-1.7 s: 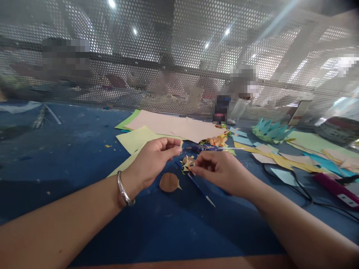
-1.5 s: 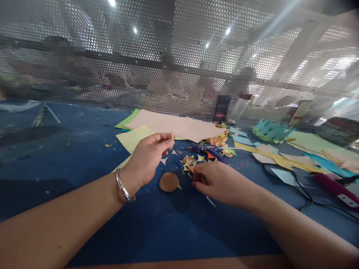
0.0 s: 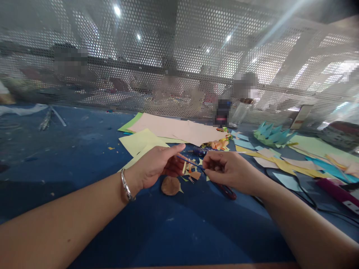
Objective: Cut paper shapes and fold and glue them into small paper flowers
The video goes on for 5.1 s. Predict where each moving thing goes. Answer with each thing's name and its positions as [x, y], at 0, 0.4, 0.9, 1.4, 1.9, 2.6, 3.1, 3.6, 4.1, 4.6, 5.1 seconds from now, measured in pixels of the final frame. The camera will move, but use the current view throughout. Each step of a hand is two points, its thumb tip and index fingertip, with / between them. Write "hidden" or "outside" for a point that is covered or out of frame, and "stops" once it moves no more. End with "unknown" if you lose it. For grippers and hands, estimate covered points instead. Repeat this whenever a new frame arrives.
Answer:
small yellow paper strip (flower center): [185, 167] [183, 171] [185, 174] [184, 174] [184, 175] [184, 170] [185, 168] [186, 168] [185, 169] [189, 165] [189, 165]
left hand: [187, 146]/[188, 162] [192, 155]/[185, 169] [195, 165]/[189, 174] [194, 166]/[188, 176] [194, 168]/[190, 175] [193, 165]/[191, 167] [192, 166]/[191, 165] [193, 163]/[190, 167] [190, 167]/[190, 166] [190, 171]/[189, 165] [189, 175]/[187, 166]

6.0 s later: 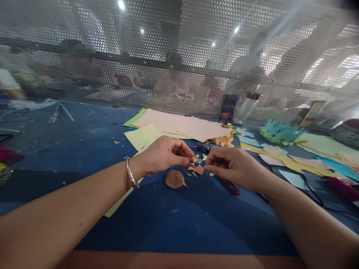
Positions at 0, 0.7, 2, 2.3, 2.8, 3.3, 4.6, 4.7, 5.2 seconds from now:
thin blue paintbrush: [208, 164] [208, 162] [210, 162] [211, 163] [208, 177] [208, 187] stops
small yellow paper strip (flower center): [194, 158] [192, 157] [183, 147] [180, 144] [182, 146] [186, 145] [194, 151] [193, 150] [199, 158]
left hand: [194, 164]/[195, 158] [190, 161]/[193, 147] [184, 147]/[182, 142] [182, 146]/[179, 140] [184, 146]/[183, 142] [189, 148]/[191, 145] [197, 151]/[194, 155] [199, 152]/[194, 157] [207, 161]/[197, 165]
right hand: [206, 168]/[211, 171] [206, 166]/[211, 169] [207, 162]/[212, 168] [207, 165]/[215, 171] [205, 176]/[212, 183] [203, 179]/[214, 184] [206, 162]/[209, 169] [206, 160]/[209, 168] [207, 157]/[203, 157]

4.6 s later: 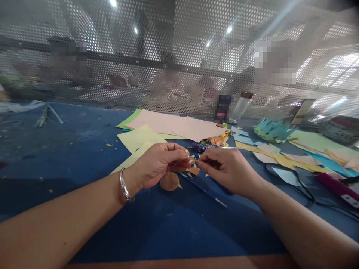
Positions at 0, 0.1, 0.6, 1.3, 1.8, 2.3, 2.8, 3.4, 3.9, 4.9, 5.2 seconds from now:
small yellow paper strip (flower center): [187, 153] [187, 152] [193, 160] [195, 164] [194, 162] [194, 165] [193, 163] [192, 161] [192, 159] [190, 158] [190, 157]
small orange paper petal cutout: hidden hidden hidden hidden hidden hidden hidden hidden hidden [195, 165] [195, 157]
left hand: [191, 153]/[188, 158] [192, 154]/[187, 159] [200, 163]/[191, 167] [201, 169]/[191, 171] [201, 168]/[190, 169] [201, 174]/[190, 172] [200, 171]/[193, 169] [200, 166]/[193, 167] [202, 162]/[193, 162] [176, 155]/[180, 150] [192, 154]/[192, 156]
right hand: [200, 164]/[204, 171] [200, 162]/[203, 170] [200, 159]/[197, 159] [200, 165]/[197, 168] [200, 164]/[196, 164] [200, 167]/[192, 166] [201, 165]/[195, 166] [199, 162]/[195, 163] [198, 162]/[195, 161] [201, 169]/[204, 172] [202, 163]/[202, 165]

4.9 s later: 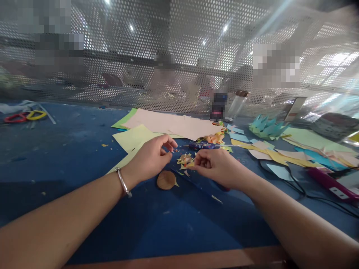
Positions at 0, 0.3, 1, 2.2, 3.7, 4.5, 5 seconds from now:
small orange paper petal cutout: [191, 164] [191, 155] [190, 155] [189, 157] [189, 160] stops
left hand: [172, 154]/[176, 149] [187, 153]/[188, 154] [189, 151]/[190, 149] [191, 157]/[192, 146] [190, 162]/[188, 160] [187, 162]/[187, 162] [185, 162]/[187, 163]
right hand: [196, 167]/[200, 170] [197, 161]/[198, 163] [195, 157]/[194, 157] [194, 159]/[192, 160] [196, 164]/[193, 164] [192, 166]/[188, 167] [191, 168]/[189, 168]

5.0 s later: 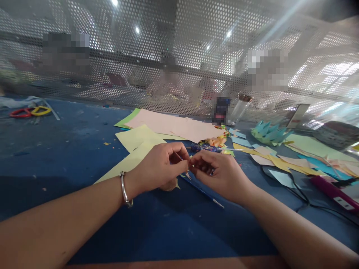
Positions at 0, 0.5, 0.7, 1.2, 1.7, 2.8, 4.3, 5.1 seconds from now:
small orange paper petal cutout: [190, 161] [189, 162] [189, 162] [189, 164] [192, 163] [191, 161] [186, 167] [186, 169]
left hand: [188, 164]/[190, 165] [185, 166]/[188, 167] [186, 168]/[188, 169] [189, 168]/[190, 164] [195, 170]/[192, 154] [189, 161]/[187, 160] [186, 168]/[187, 164] [188, 164]/[188, 163]
right hand: [193, 170]/[192, 171] [194, 169]/[191, 172] [194, 170]/[192, 173] [195, 172]/[191, 173] [198, 165]/[192, 166] [197, 164]/[192, 162] [192, 173]/[187, 173] [193, 172]/[189, 174]

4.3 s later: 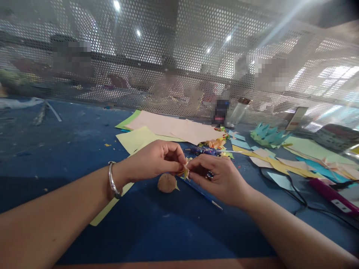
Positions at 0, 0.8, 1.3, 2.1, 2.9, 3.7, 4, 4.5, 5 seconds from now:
small yellow paper strip (flower center): [186, 167] [186, 168] [181, 179] [189, 165] [189, 166] [189, 168] stops
small orange paper petal cutout: [186, 169] [185, 171] [181, 178] [189, 163] [190, 165] [189, 167] stops
left hand: [185, 169]/[186, 166] [187, 166]/[187, 165] [185, 173]/[183, 173] [188, 156]/[186, 153] [191, 164]/[188, 157] [192, 167]/[188, 159] stops
right hand: [191, 175]/[186, 174] [192, 174]/[188, 176] [189, 182]/[180, 178] [196, 169]/[191, 164] [194, 170]/[190, 167] [193, 173]/[189, 169] stops

